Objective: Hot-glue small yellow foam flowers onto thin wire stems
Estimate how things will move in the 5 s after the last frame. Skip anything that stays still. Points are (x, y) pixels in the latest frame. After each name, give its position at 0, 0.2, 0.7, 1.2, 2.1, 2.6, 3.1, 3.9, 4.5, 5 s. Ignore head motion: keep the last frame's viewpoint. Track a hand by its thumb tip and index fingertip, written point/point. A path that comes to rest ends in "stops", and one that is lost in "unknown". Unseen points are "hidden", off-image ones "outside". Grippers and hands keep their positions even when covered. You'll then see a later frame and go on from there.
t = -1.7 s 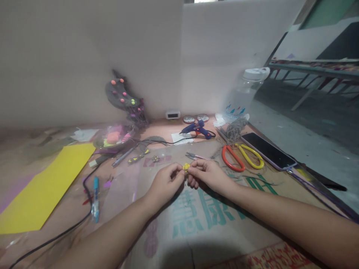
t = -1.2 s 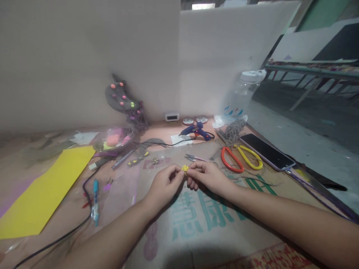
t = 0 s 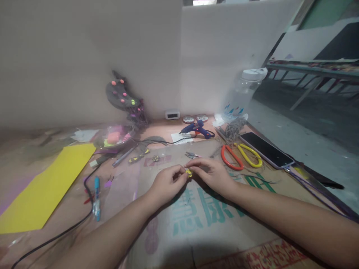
small yellow foam flower with thin stem: (188, 173) (189, 172) (189, 168) (187, 168) (178, 158) (179, 159) (180, 160) (182, 161) (183, 163) (184, 165)
left hand: (187, 174)/(187, 180) (187, 173)/(187, 179) (187, 171)/(188, 176) (186, 172)/(186, 176) (179, 160)/(175, 168) (180, 162)/(177, 169) (181, 163)/(178, 170) (183, 164)/(180, 170) (183, 166)/(181, 171) (184, 168)/(183, 172)
right hand: (191, 167)/(187, 168) (191, 166)/(190, 166) (191, 165)/(190, 171) (190, 165)/(191, 174) (204, 153)/(201, 156) (197, 160)/(200, 172) (195, 165)/(191, 163) (195, 169)/(191, 172) (193, 169)/(189, 170) (190, 169)/(188, 176)

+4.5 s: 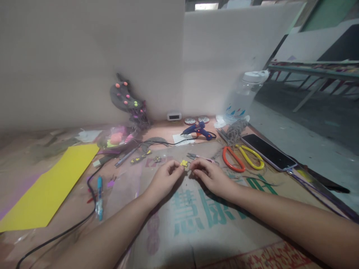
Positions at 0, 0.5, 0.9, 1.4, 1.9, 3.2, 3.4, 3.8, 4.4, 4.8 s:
small yellow foam flower with thin stem: (184, 164) (186, 166) (188, 168) (189, 170) (192, 174) (190, 171) (192, 173) (192, 177) (191, 179) (191, 175)
left hand: (184, 167)/(183, 172) (185, 169)/(184, 173) (187, 172)/(186, 177) (188, 174)/(187, 178) (189, 178)/(188, 182) (191, 175)/(188, 181) (191, 176)/(191, 177) (189, 173)/(191, 171) (187, 174)/(187, 177) (176, 165)/(179, 172)
right hand: (195, 171)/(191, 171) (191, 170)/(189, 177) (191, 166)/(191, 173) (190, 168)/(188, 167) (191, 167)/(191, 167) (190, 167)/(195, 175) (191, 166)/(196, 174) (189, 169)/(196, 179) (187, 173)/(195, 181) (189, 168)/(196, 177)

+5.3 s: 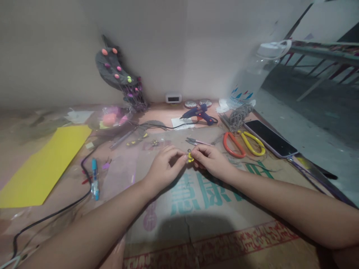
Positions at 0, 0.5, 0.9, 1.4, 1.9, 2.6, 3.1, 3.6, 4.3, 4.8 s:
small yellow foam flower with thin stem: (190, 158) (187, 154) (189, 155) (187, 156) (191, 149) (200, 137) (199, 141) (195, 145) (193, 147) (195, 151)
left hand: (186, 156)/(186, 161) (184, 153)/(183, 161) (188, 158)/(189, 162) (184, 154)/(188, 147) (181, 151)/(182, 147) (168, 145)/(170, 135) (183, 155)/(181, 160) (192, 151)/(192, 149) (193, 150)/(191, 151) (195, 153)/(192, 156)
right hand: (190, 151)/(195, 162) (189, 152)/(190, 157) (190, 152)/(192, 157) (189, 154)/(191, 158) (193, 148)/(193, 152) (203, 136)/(201, 141) (204, 139)/(201, 141) (201, 143)/(199, 147) (196, 147)/(196, 152) (200, 143)/(198, 147)

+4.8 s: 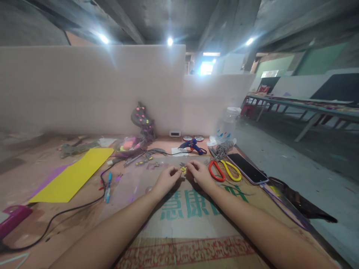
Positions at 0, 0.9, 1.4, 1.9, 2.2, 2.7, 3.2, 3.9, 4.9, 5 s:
right hand: (187, 164)/(186, 168) (185, 166)/(186, 171) (187, 166)/(184, 161) (186, 166)/(184, 168) (188, 164)/(184, 164) (188, 163)/(183, 164) (190, 160)/(186, 161) (191, 159)/(188, 160) (191, 152)/(193, 148) (191, 151)/(192, 147)

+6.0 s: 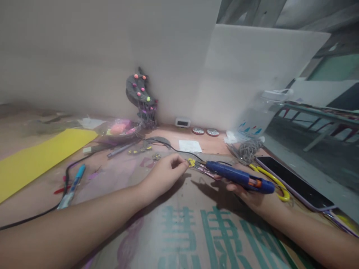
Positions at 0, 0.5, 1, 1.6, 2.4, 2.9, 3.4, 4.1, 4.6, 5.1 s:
blue hot glue gun: (240, 177) (232, 177) stops

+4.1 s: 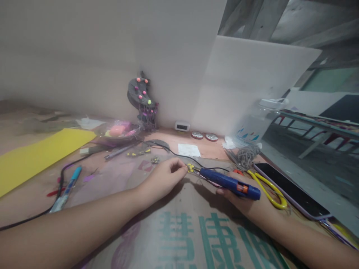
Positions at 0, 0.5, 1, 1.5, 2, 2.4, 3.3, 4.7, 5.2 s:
small yellow foam flower with thin stem: (191, 167) (191, 169) (191, 167) (190, 167) (192, 167) (194, 172) (194, 170) (200, 170) (195, 182)
blue hot glue gun: (229, 183) (230, 183) (230, 183) (230, 184) (242, 175) (242, 163) (208, 141) stops
left hand: (186, 169)/(185, 175) (186, 170)/(185, 175) (187, 169)/(184, 175) (186, 169)/(185, 174) (187, 170)/(185, 175) (189, 173)/(189, 178) (190, 172)/(189, 177) (196, 179)/(193, 182) (193, 176)/(199, 175)
right hand: (216, 186)/(223, 191) (217, 187)/(224, 191) (217, 187)/(224, 192) (217, 188)/(222, 191) (226, 181)/(224, 179) (232, 167)/(230, 166) (216, 140)/(223, 132) (202, 170)/(202, 175) (198, 180)/(197, 186)

